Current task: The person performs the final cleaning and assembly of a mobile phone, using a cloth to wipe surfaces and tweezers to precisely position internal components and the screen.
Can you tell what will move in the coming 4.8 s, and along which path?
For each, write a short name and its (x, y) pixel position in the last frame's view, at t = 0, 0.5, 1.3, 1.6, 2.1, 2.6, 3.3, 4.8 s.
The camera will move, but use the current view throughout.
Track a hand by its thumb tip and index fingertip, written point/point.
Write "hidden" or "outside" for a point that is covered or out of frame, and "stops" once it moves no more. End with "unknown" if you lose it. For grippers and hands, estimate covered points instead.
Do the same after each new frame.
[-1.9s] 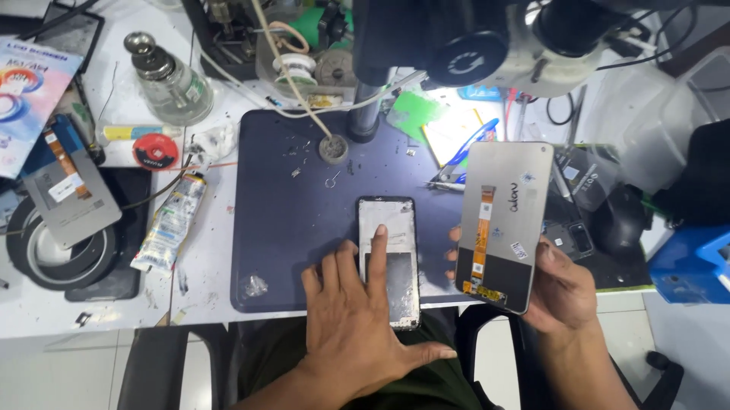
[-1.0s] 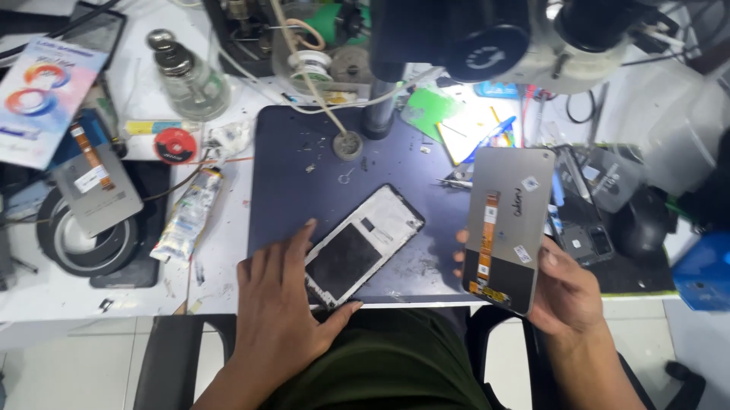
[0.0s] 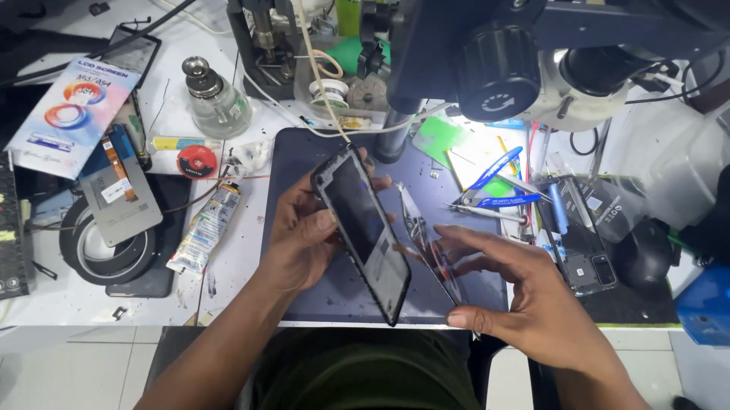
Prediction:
phone chassis with exposed internals: (362, 235) (371, 239) (393, 242) (392, 240) (391, 244) (380, 263) hidden hidden
replacement LCD screen: (433, 256) (426, 254) (419, 245) (417, 243) (408, 248) (390, 261) (382, 243) (384, 247)
left hand: (332, 220)/(361, 157) (350, 231)/(358, 161) (388, 244)/(383, 176) (388, 245)/(379, 178) (392, 249)/(385, 175) (348, 230)/(392, 179) (375, 210)/(383, 187) (370, 204)/(373, 194)
right hand: (448, 313)/(441, 227) (431, 316)/(428, 226) (415, 303)/(426, 215) (411, 306)/(424, 217) (403, 310)/(420, 225) (428, 284)/(397, 274) (392, 284)/(373, 270) (401, 292)/(388, 276)

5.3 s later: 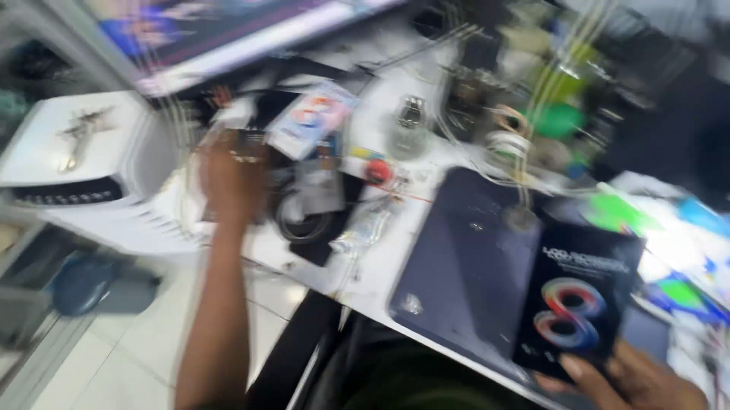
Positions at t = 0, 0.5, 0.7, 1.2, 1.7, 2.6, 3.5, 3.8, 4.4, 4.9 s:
phone chassis with exposed internals: hidden hidden hidden (582, 334) (550, 310) (527, 295) stops
replacement LCD screen: (576, 305) outside outside hidden hidden hidden hidden hidden hidden hidden
black OG Plus screen protector package: (237, 171) (384, 242) (452, 275) (539, 351) (537, 300) stops
right hand: (566, 358)/(566, 333) outside outside (669, 397)/(658, 343) (568, 372)/(605, 336) (535, 306)/(525, 284) (530, 310)/(529, 289) (531, 311)/(529, 288) (518, 310)/(515, 292) (520, 323)/(520, 294)

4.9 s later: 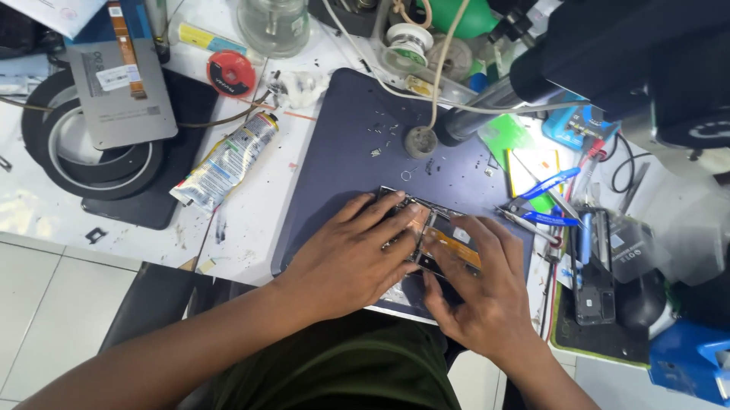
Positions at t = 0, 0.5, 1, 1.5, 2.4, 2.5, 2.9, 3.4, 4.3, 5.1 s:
phone chassis with exposed internals: (431, 239) (431, 240) (432, 240) (456, 236) (460, 223) (447, 219) (391, 249) (360, 246) (378, 248) (370, 242)
left hand: (416, 267)/(415, 232) (415, 266)/(414, 232) (413, 267)/(414, 232) (404, 273)/(427, 230) (419, 275)/(427, 239) (424, 281)/(429, 242) (434, 284)/(426, 243) (423, 283)/(430, 235) (423, 255)/(433, 246) (427, 270)/(418, 255)
right hand: (427, 270)/(427, 238) (420, 279)/(422, 245) (414, 282)/(421, 248) (391, 297)/(415, 262) (402, 283)/(421, 228) (432, 260)/(435, 242) (473, 313)/(503, 268) (577, 297)/(563, 301) (580, 286)/(563, 281) (574, 280)/(562, 276)

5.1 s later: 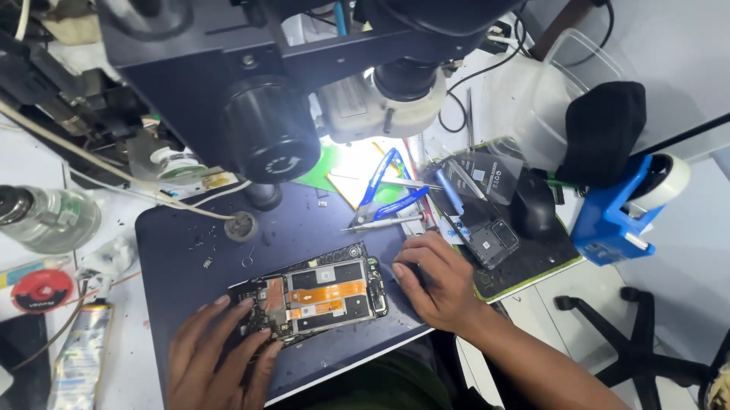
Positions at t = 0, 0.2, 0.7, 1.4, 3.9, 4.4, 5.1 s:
phone chassis with exposed internals: (310, 300) (312, 300) (318, 299) (314, 299) (330, 307) stops
right hand: (399, 266)/(398, 263) (417, 259)/(408, 263) (481, 226)/(481, 221) (456, 222)/(450, 207) unknown

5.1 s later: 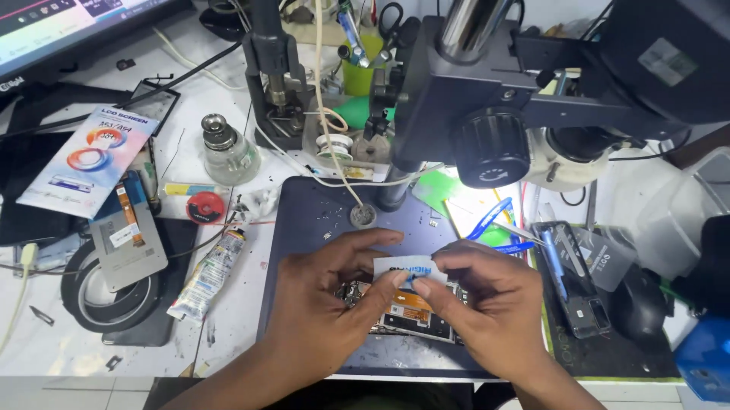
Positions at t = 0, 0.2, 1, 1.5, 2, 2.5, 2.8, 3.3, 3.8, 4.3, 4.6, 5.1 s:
black phone back frame: (573, 279) (573, 279) (573, 279) (573, 279) (573, 279) (573, 279) (573, 279) (573, 279) (573, 279) (578, 281) (643, 317) (401, 381)
small plastic bag with blue print: (408, 271) (411, 270) (419, 268) (421, 262) (419, 262) (423, 276) (414, 265) (362, 237) (255, 199) stops
left hand: (402, 274)/(400, 237) (395, 277)/(400, 235) (407, 279)/(401, 238) (410, 279)/(404, 242) (408, 279)/(404, 249) (398, 282)/(406, 257) (389, 273)/(393, 252) (336, 238)/(341, 223) (377, 288)/(374, 265) (375, 282)/(374, 267) (372, 283)/(380, 277) (395, 311)/(451, 324)
right hand: (421, 283)/(434, 268) (421, 278)/(431, 264) (419, 276)/(425, 265) (422, 267)/(421, 254) (433, 261)/(424, 251) (433, 274)/(426, 271) (437, 271)/(431, 262) (444, 256)/(444, 252) (491, 291)/(488, 288) (558, 314)/(601, 275) (620, 335)/(695, 283) outside/(420, 352)

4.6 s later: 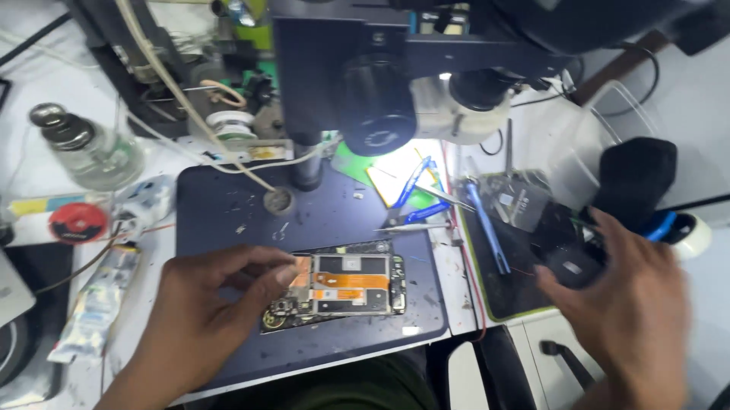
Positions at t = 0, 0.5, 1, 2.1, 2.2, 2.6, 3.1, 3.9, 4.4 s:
black phone back frame: (559, 251) (290, 387) (285, 352) (264, 279) (252, 292) (245, 306) (229, 359) (243, 319) (204, 329)
left hand: (289, 274)/(300, 265) (316, 300)/(383, 298) (249, 314)/(287, 305) (281, 227)/(265, 227) (282, 233)/(266, 222) (294, 249)/(283, 207) (325, 293)/(328, 228) (347, 358)/(326, 220) (344, 348)/(327, 220)
right hand: (541, 272)/(598, 213) (369, 399)/(346, 340) (419, 260)/(418, 253) (423, 249)/(426, 247) (433, 241)/(437, 240) (354, 247)/(355, 250) (356, 269)/(357, 274) (357, 252)/(357, 244) (368, 237)/(367, 235)

